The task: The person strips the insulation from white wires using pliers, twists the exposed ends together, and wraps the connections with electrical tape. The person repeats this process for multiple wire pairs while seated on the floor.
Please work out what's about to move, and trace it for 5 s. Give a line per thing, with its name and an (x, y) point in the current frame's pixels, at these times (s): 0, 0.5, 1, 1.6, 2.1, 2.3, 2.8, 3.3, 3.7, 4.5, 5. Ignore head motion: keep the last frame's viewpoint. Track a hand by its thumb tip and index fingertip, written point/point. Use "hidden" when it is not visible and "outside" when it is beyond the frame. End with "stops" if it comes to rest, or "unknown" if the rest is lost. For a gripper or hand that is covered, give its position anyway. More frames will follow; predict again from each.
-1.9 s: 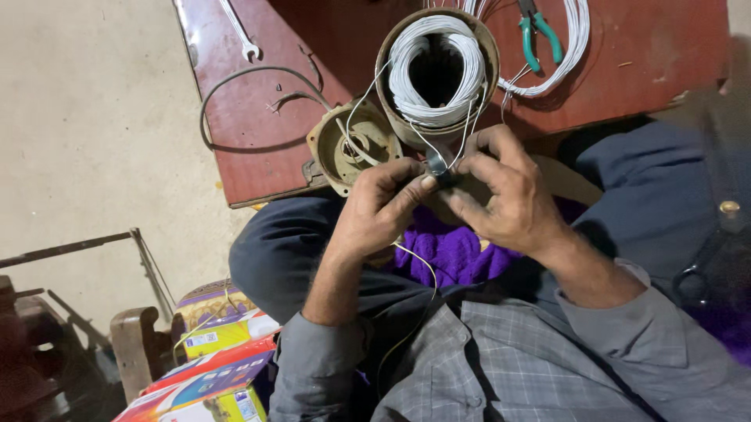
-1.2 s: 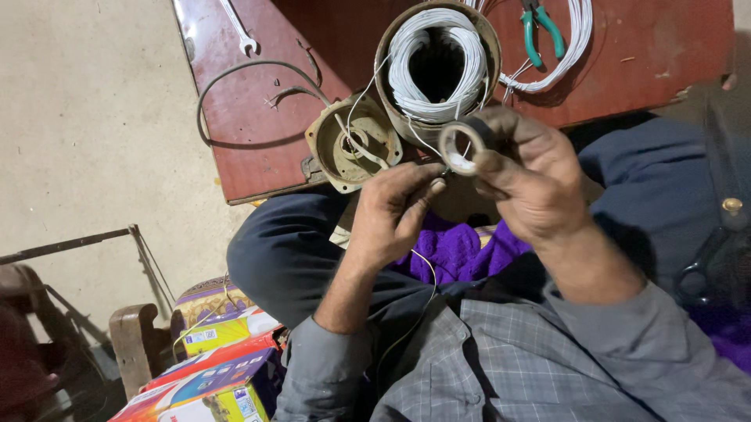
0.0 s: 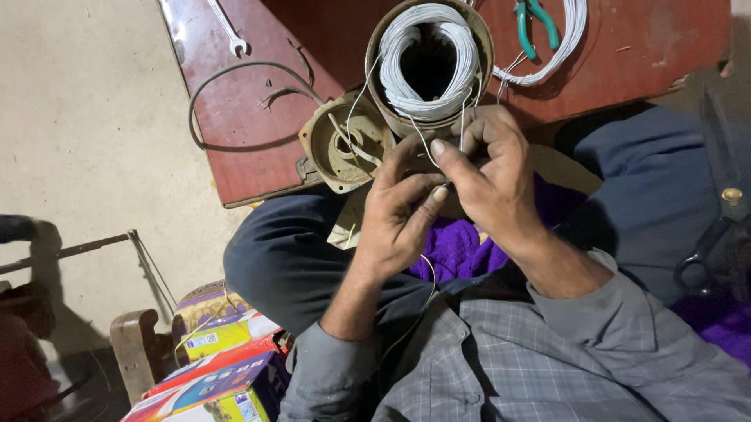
black electrical tape roll: (446, 150) (462, 186) (460, 208) (459, 225) (440, 204) (406, 167) (399, 162) (405, 148) (413, 161) (415, 180) (430, 205)
white lead wires with taped splice: (447, 182) (440, 180) (443, 183) (445, 189) (434, 181) (430, 185) (426, 176) (423, 170) (414, 164) (408, 153) (425, 175)
left hand: (444, 194)/(443, 179) (431, 181)/(427, 187) (431, 168)/(431, 178) (440, 166)/(441, 171) (421, 213)/(420, 192) (414, 216)/(415, 196) (416, 198)/(409, 192) (409, 190)/(406, 173) (400, 192)/(389, 172) (401, 190)/(403, 152) (422, 192)/(425, 179)
right hand: (440, 149)/(463, 155) (457, 185)/(451, 165) (462, 195)/(454, 180) (459, 209)/(450, 197) (477, 198)/(445, 197) (456, 196)/(433, 180) (446, 175)/(410, 144) (439, 162)/(437, 139) (447, 165)/(423, 146) (436, 156)/(420, 146) (438, 172)/(429, 160)

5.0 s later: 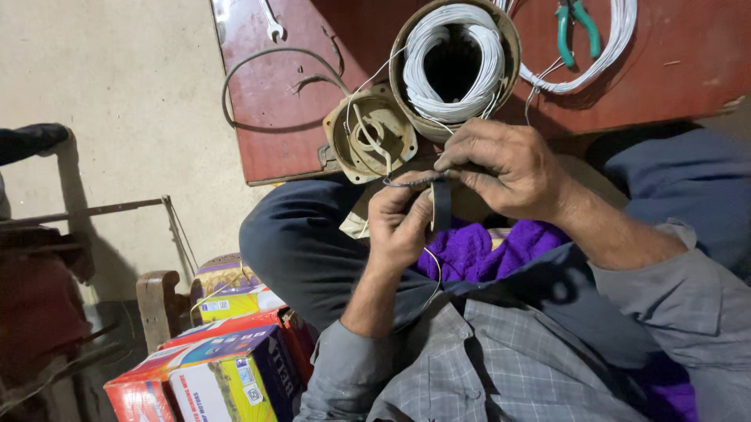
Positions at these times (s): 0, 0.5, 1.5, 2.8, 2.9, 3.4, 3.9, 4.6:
black electrical tape roll: (440, 205) (439, 219) (421, 155) (431, 198) (431, 199) (416, 211) (415, 158) (427, 210)
left hand: (433, 192)/(439, 180) (437, 208)/(448, 205) (410, 191)/(385, 136) (414, 185)/(425, 163) (417, 188)/(425, 167) (426, 208)/(433, 217) (419, 200)/(392, 134) (424, 198)/(433, 191)
right hand: (450, 174)/(442, 161) (456, 181)/(441, 165) (435, 181)/(439, 154) (444, 176)/(445, 168) (443, 175)/(443, 167) (457, 192)/(432, 173) (428, 171)/(444, 166) (452, 191)/(437, 177)

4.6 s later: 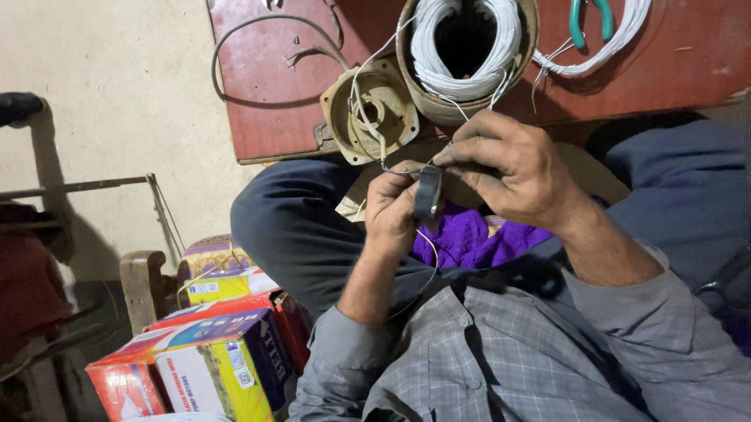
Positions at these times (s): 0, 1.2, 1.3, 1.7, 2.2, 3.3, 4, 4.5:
black electrical tape roll: (428, 193) (431, 190) (433, 187) (429, 136) (447, 195) (445, 195) (430, 142) (447, 189)
left hand: (426, 181)/(435, 174) (427, 181)/(441, 185) (425, 176)/(440, 189) (428, 189)/(416, 118) (438, 187)/(440, 172) (437, 189)/(441, 168) (394, 177)/(425, 135) (436, 187)/(446, 158)
right hand: (457, 173)/(443, 157) (455, 177)/(446, 165) (459, 182)/(451, 166) (438, 164)/(462, 161) (454, 180)/(444, 165) (446, 179)/(441, 165) (429, 170)/(456, 165) (447, 179)/(449, 165)

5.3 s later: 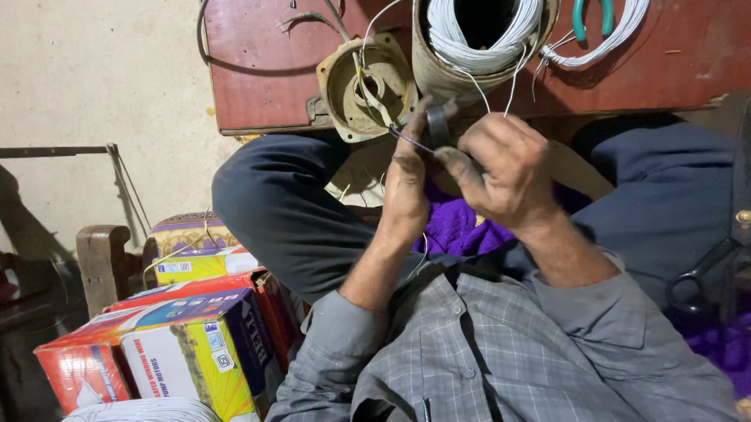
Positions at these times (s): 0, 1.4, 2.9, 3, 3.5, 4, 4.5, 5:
black electrical tape roll: (438, 125) hidden (428, 117) (430, 125) (443, 167) (459, 178) (498, 245) (499, 232)
white lead wires with taped splice: (439, 154) (441, 156) (457, 136) (451, 137) (457, 144) (460, 144) (465, 132) (457, 131)
left hand: (400, 160)/(433, 112) (429, 162)/(443, 109) (414, 113)/(402, 87) (425, 109)/(417, 90) (430, 159)/(423, 91) (426, 157)/(434, 136) (436, 142)/(438, 126) (424, 142)/(427, 127)
right hand: (438, 155)/(462, 150) (437, 144)/(462, 150) (465, 138)/(462, 117) (458, 135)/(457, 109) (455, 162)/(439, 145) (462, 164)/(442, 159) (488, 246)/(463, 245) (504, 218)/(485, 209)

